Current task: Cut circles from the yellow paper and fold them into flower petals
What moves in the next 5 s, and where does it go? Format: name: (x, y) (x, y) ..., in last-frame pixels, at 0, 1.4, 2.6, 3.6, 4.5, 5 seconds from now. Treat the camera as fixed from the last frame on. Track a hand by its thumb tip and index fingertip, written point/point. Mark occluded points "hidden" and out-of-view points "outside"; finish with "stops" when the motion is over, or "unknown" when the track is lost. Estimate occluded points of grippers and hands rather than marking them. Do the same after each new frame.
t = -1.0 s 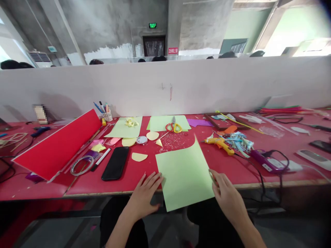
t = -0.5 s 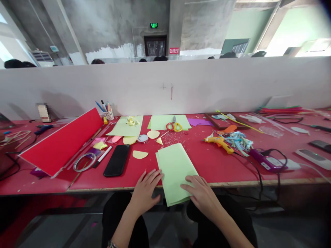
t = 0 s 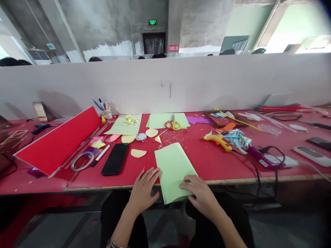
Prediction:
light green paper sheet: (176, 172) (178, 169) (165, 171) (169, 173) (172, 182) (172, 167)
left hand: (154, 190)/(161, 172) (156, 166)/(154, 157) (152, 155)/(147, 160) (150, 160)/(147, 163) (161, 162)/(157, 166) (160, 154)/(161, 150)
right hand: (194, 194)/(179, 189) (187, 154)/(185, 150) (181, 143)/(188, 157) (194, 143)/(201, 159) (178, 157)/(181, 164) (171, 154)/(170, 150)

